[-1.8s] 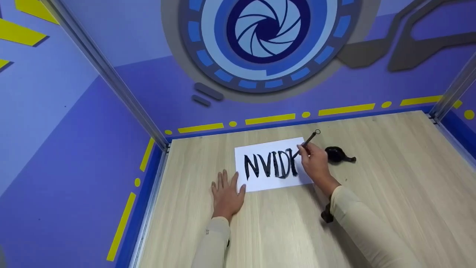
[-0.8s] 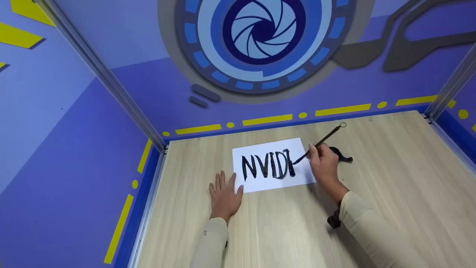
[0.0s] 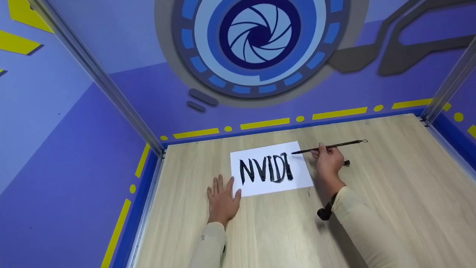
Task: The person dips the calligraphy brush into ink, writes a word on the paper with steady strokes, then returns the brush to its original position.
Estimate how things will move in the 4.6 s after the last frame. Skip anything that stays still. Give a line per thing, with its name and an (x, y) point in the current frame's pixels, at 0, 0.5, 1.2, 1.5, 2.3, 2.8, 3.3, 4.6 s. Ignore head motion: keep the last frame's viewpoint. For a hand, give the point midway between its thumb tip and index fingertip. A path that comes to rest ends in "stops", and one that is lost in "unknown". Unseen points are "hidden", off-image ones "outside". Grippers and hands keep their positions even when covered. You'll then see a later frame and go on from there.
black calligraphy brush: (328, 147) (325, 145) (309, 148) (309, 147) (310, 153) (317, 153) (310, 149) (326, 152)
right hand: (322, 148) (320, 147) (305, 152) (305, 154) (308, 159) (314, 158) (309, 152) (321, 151)

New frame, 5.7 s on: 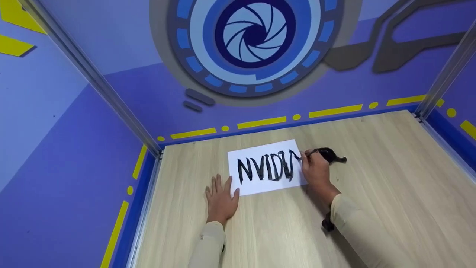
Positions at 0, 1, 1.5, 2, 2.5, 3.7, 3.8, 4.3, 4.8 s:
black calligraphy brush: (309, 154) (315, 154) (318, 145) (310, 152) (312, 157) (317, 153) (317, 152) (318, 149) (320, 154)
right hand: (305, 158) (314, 162) (311, 149) (305, 154) (306, 159) (312, 158) (311, 157) (312, 155) (314, 163)

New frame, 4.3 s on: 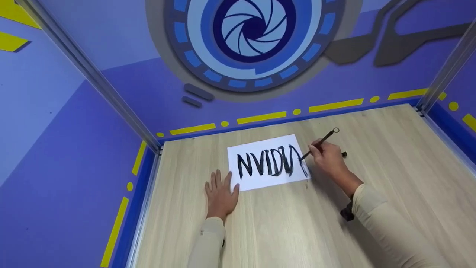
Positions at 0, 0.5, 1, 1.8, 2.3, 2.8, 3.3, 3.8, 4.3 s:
black calligraphy brush: (318, 144) (320, 149) (319, 144) (324, 149) (322, 153) (322, 155) (317, 161) (306, 171) (300, 168)
right hand: (312, 150) (314, 158) (313, 149) (314, 152) (314, 154) (312, 156) (305, 161) (304, 170) (299, 168)

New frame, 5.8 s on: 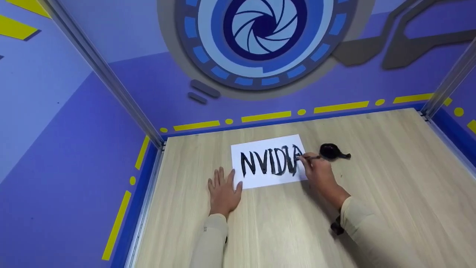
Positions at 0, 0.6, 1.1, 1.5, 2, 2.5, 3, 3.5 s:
black calligraphy brush: (311, 158) (312, 154) (312, 158) (316, 156) (322, 156) (341, 147) (372, 137) (361, 140)
right hand: (304, 160) (308, 157) (308, 160) (308, 160) (314, 156) (332, 148) (357, 142) (359, 139)

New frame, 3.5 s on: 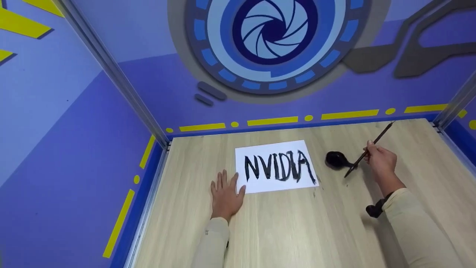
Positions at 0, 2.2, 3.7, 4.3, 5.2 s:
black calligraphy brush: (369, 149) hidden (351, 158) stops

